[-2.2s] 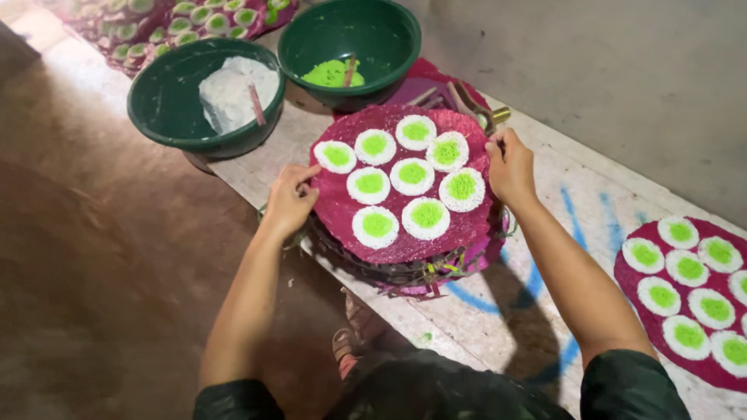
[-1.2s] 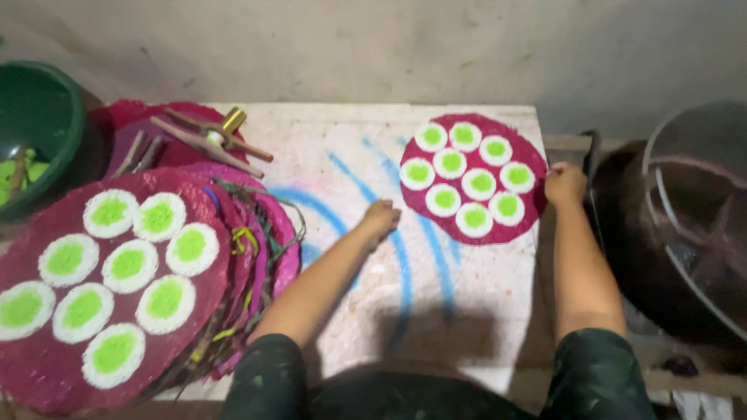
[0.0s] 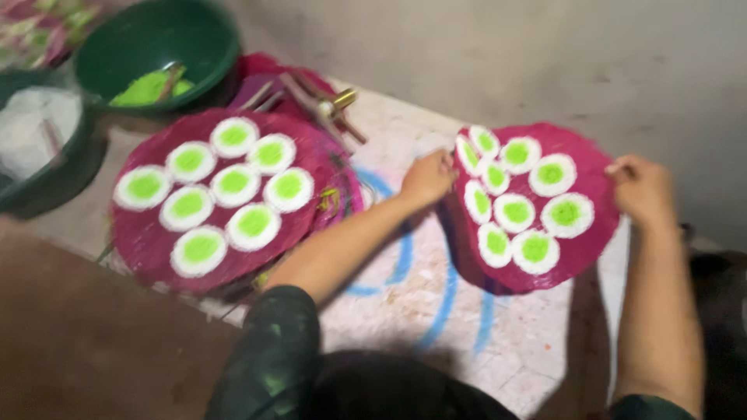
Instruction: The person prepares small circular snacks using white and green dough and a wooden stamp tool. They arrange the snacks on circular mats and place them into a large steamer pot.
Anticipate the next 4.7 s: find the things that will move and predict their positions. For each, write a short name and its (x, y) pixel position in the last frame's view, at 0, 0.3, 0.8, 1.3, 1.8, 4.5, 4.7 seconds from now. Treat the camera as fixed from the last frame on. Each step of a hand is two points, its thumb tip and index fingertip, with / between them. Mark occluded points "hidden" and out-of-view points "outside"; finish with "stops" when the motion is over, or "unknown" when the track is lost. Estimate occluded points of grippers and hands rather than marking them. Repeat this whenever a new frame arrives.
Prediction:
round magenta mat with ten snacks: (532, 205) (392, 131) (211, 178) (174, 163) (174, 163) outside outside
stack of steamer trays with string handles: (239, 216) (239, 216) (239, 216) (239, 216) (239, 216) outside outside
left hand: (455, 173)/(449, 170) (242, 100)/(237, 93) (114, 185)/(111, 182) (104, 199)/(99, 190) (98, 178)/(93, 177) unknown
right hand: (611, 165)/(611, 169) (495, 68)/(494, 73) (283, 112)/(292, 115) (321, 122)/(325, 125) (344, 178)/(353, 183) outside outside

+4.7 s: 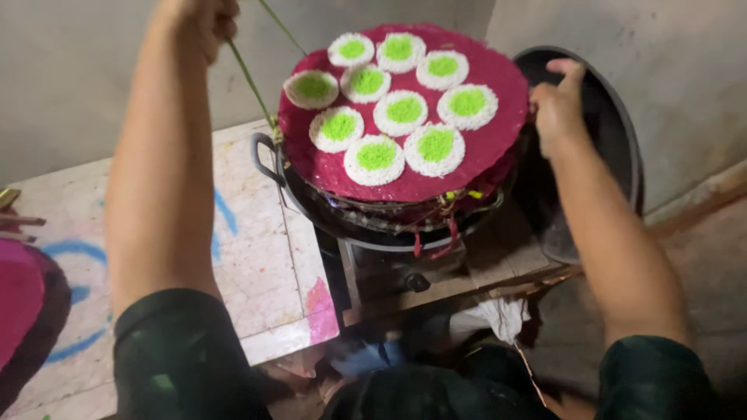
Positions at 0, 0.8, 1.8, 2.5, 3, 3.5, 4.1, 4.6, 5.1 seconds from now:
stack of steamer trays with string handles: (399, 149) (417, 124) (417, 124) (417, 124) hidden hidden hidden hidden hidden
large domed metal lid: (578, 152) (578, 152) (558, 90) (504, 93) (450, 96) (427, 111) (427, 119) (431, 104) (436, 114)
left hand: outside (248, 55)/(251, 64) (449, 224)/(454, 188) (429, 226)/(430, 184) (362, 224)/(334, 204) (372, 225)/(356, 198) (368, 230)/(361, 204) (363, 222)/(354, 196) (372, 223)/(368, 200)
right hand: (536, 95)/(549, 65) (526, 90)/(528, 68) (561, 48)/(551, 65) (567, 22)/outside (437, 59)/(429, 43) (400, 75)/(389, 63) (399, 78)/(391, 66) (412, 65)/(402, 46) (407, 75)/(398, 60)

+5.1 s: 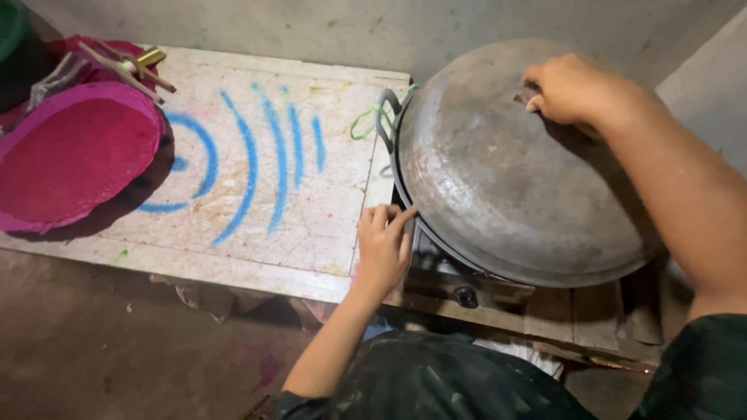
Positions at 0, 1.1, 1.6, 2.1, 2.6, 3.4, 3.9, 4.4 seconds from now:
large domed metal lid: (531, 163) (516, 162) (521, 151) (522, 149) (519, 152) (519, 158) (537, 154) (549, 154)
left hand: (405, 234)/(413, 211) (456, 246)/(425, 212) (471, 268)/(463, 260) (459, 250)/(451, 243) (474, 262)/(464, 256) (427, 240)/(410, 224) (401, 199)/(397, 169) (408, 187)/(404, 168)
right hand: (527, 106)/(526, 85) (530, 110)/(544, 92) (554, 98)/(568, 81) (560, 97)/(575, 78) (559, 91)/(579, 84) (546, 106)/(566, 96) (570, 97)/(590, 83) unknown

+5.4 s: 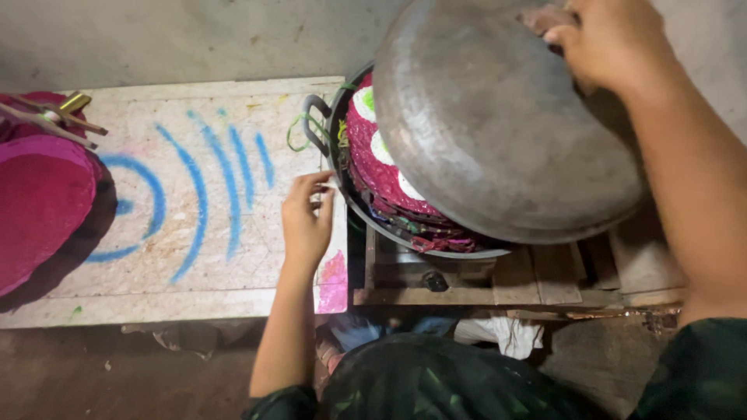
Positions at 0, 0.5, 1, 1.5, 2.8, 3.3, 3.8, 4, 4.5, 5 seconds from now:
large domed metal lid: (514, 111) (478, 131) (477, 128) (471, 131) (477, 131) (470, 129) (465, 130) (465, 130) (436, 135) (436, 135)
left hand: (340, 196)/(342, 180) (353, 215)/(351, 190) (365, 218)/(340, 178) (367, 207)/(355, 182) (365, 220)/(360, 190) (378, 196)/(349, 175) (376, 192)/(344, 171) (375, 191)/(335, 173) (356, 229)/(315, 212) (275, 321)/(251, 290)
right hand: (551, 35)/(573, 20) (475, 67)/(496, 58) (476, 65)/(494, 57) (477, 69)/(494, 63) (475, 73)/(494, 63) (474, 69)/(491, 60) (467, 70)/(483, 62) (468, 69)/(480, 63) (448, 120)/(462, 60) (313, 290)/(306, 283)

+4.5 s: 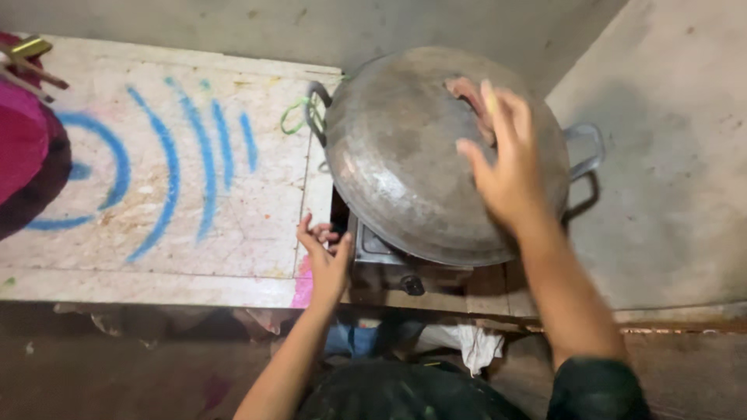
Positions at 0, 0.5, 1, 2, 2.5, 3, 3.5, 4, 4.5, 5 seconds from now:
stack of empty round pink mats: (14, 140) (14, 140) (14, 140) outside outside outside outside outside outside outside
left hand: (351, 239)/(312, 217) (254, 322)/(232, 286) outside outside outside outside outside outside outside outside
right hand: (466, 153)/(489, 102) (300, 295)/(293, 286) (38, 279)/(22, 269) outside outside outside/(13, 178) (4, 200)/(32, 174) outside/(12, 163) outside outside

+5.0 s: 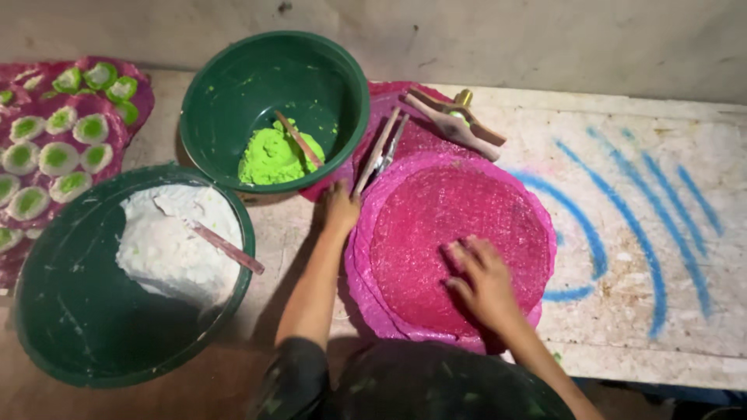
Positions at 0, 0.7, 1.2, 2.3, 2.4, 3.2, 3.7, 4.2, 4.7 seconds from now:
stack of empty round pink mats: (453, 251) (453, 251) (453, 251) (453, 251) (453, 251) (453, 251) (453, 251) (453, 251) (494, 266)
wooden dough press with white plunger: (381, 149) (407, 120) (374, 156) outside outside (260, 311) (217, 355) (340, 268) (398, 230)
thin white ring mold: (344, 302) (344, 302) (344, 302) (344, 302) (344, 302) (354, 312) (361, 319) (398, 321) (480, 329)
left hand: (359, 192)/(347, 179) (389, 157)/(379, 138) (368, 209)/(353, 192) outside/(345, 406) outside (241, 373)/(261, 353) (250, 389)/(253, 370) (349, 307)/(351, 288) (397, 260)/(396, 259)
right hand: (452, 280)/(457, 247) (433, 293)/(430, 264) (445, 287)/(446, 256) outside/(365, 391) outside/(379, 416) (324, 206)/(303, 198) (360, 341)/(354, 323) (395, 345)/(395, 335) (533, 316)/(557, 302)

